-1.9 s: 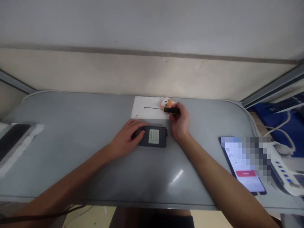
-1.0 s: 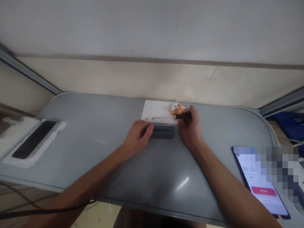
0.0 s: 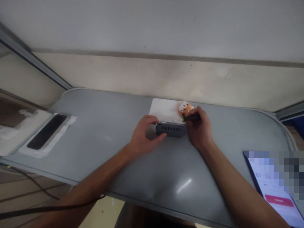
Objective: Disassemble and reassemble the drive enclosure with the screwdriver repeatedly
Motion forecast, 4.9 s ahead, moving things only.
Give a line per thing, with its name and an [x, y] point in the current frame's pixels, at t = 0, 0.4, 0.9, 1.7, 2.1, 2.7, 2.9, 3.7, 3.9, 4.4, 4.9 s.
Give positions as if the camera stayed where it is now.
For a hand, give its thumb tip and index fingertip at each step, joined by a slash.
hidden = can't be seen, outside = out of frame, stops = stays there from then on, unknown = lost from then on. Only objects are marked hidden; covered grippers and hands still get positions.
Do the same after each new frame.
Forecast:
black and yellow screwdriver: [187, 118] [186, 119] [187, 119] [185, 120] [182, 114] [174, 117] [173, 117] [203, 117] [202, 117] [197, 118] [197, 119]
dark enclosure cover with red lettering: [171, 130] [170, 130] [170, 130] [169, 130] [168, 130] [168, 132] [167, 132] [164, 129] [164, 129] [167, 130] [170, 130]
left hand: [164, 133]/[158, 123] [164, 133]/[158, 123] [164, 133]/[159, 123] [164, 132]/[160, 126] [162, 133]/[161, 128] [157, 133]/[160, 126] [157, 132]/[159, 127] [154, 131]/[158, 124] [156, 132]/[161, 125] [166, 132]/[173, 125] [168, 131]/[174, 125]
right hand: [197, 106]/[193, 115] [197, 105]/[191, 114] [197, 105]/[192, 114] [196, 106]/[191, 115] [193, 105]/[185, 113] [179, 111]/[176, 116] [179, 111]/[175, 116] [220, 104]/[213, 112] [218, 104]/[212, 112] [212, 104]/[204, 113] [211, 103]/[205, 113]

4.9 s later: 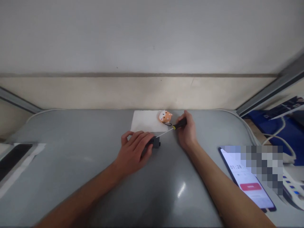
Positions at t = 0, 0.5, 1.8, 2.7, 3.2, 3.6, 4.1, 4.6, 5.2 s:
black and yellow screwdriver: [177, 126] [177, 125] [178, 124] [180, 123] [184, 125] [180, 153] [157, 177] [172, 154] [171, 142]
dark enclosure cover with red lettering: [151, 142] [154, 142] [149, 143] [148, 145] [150, 147] [152, 147] [151, 147] [153, 147] [153, 149]
tiny black screw: hidden hidden hidden hidden [162, 164] [162, 164] [143, 166] [162, 166] hidden
left hand: [149, 143]/[155, 136] [149, 143]/[157, 138] [140, 146]/[142, 138] [142, 137]/[141, 136] [143, 138]/[145, 138] [141, 139]/[144, 137] [141, 140]/[145, 139] [139, 142]/[144, 139] [150, 159]/[150, 155]
right hand: [185, 111]/[182, 120] [186, 111]/[182, 120] [187, 111]/[184, 118] [189, 112]/[188, 117] [194, 112]/[188, 120] [171, 142]/[180, 159] [149, 171]/[162, 184] [164, 143]/[176, 157] [180, 123]/[176, 138]

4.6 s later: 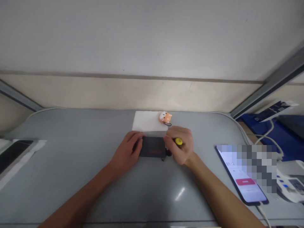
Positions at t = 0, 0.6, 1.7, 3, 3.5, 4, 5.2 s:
black and yellow screwdriver: [173, 146] [172, 138] [179, 131] [171, 132] [173, 131] [172, 131] [172, 139]
dark enclosure cover with red lettering: [153, 146] [153, 148] [154, 149] [143, 152] stops
tiny black screw: [163, 160] hidden [143, 125] stops
left hand: [141, 139]/[146, 137] [151, 155]/[152, 152] [140, 126]/[143, 126] [136, 143]/[141, 135] [136, 144]/[143, 137] stops
right hand: [166, 136]/[177, 149] [180, 120]/[177, 134] [185, 120]/[182, 128] [177, 119]/[174, 128] [179, 119]/[175, 128] [180, 118]/[176, 127] [174, 122]/[173, 134]

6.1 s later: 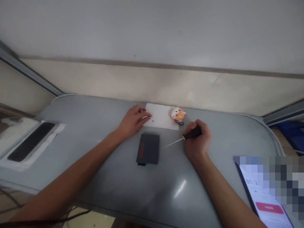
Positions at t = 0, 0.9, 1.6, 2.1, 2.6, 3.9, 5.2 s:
black and yellow screwdriver: [187, 136] [186, 142] [190, 144] [192, 141] [171, 151] [204, 140] [190, 142]
dark enclosure cover with red lettering: [149, 149] [150, 146] [158, 144] [160, 144] [166, 142] [188, 139] [187, 138]
black enclosure base tray: hidden hidden [142, 144] [142, 144] [150, 147] [154, 140] [147, 142]
green circuit board: hidden hidden hidden hidden hidden [167, 142] [162, 165]
left hand: [149, 118]/[151, 117] [147, 159]/[152, 140] [148, 154]/[151, 135] [152, 155]/[157, 134] [160, 163]/[165, 135] [157, 144]/[156, 141] [143, 156]/[148, 153]
right hand: [198, 119]/[196, 128] [189, 122]/[188, 135] [196, 125]/[196, 139] [204, 125]/[200, 138] [178, 138]/[174, 150] [218, 128]/[211, 138] [203, 126]/[194, 141]

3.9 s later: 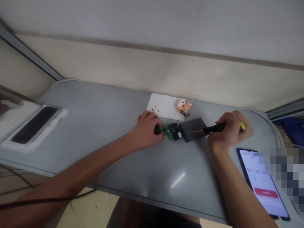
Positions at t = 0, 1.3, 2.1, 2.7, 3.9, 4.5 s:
black and yellow screwdriver: [211, 130] [197, 130] [170, 131] hidden [197, 115] [193, 113]
dark enclosure cover with red lettering: [193, 129] [193, 128] [187, 133] stops
black enclosure base tray: [158, 129] [152, 130] [154, 133] [155, 133] [152, 131] [153, 126]
green circuit board: [171, 132] [167, 152] stops
left hand: [161, 133]/[160, 130] [149, 143]/[153, 141] [142, 131]/[149, 128] [158, 123]/[158, 125] [147, 118]/[149, 120] [148, 119]/[149, 112]
right hand: [227, 118]/[218, 127] [212, 115]/[201, 129] [177, 122]/[172, 130] unknown

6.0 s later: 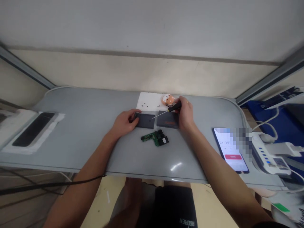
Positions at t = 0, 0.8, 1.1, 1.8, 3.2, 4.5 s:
black and yellow screwdriver: [172, 108] [171, 112] [169, 113] [172, 115] [172, 114] [159, 136]
green circuit board: [156, 137] [158, 140] [154, 138] [154, 138] [154, 138] [153, 129]
left hand: [138, 118]/[140, 113] [150, 136]/[155, 136] [136, 122]/[137, 114] [139, 124]/[138, 113] [137, 123]/[137, 112] [135, 121]/[137, 114]
right hand: [180, 97]/[175, 103] [176, 100]/[174, 107] [174, 99]/[171, 107] [175, 98]/[174, 109] [177, 94]/[173, 108] [155, 139]/[155, 132]

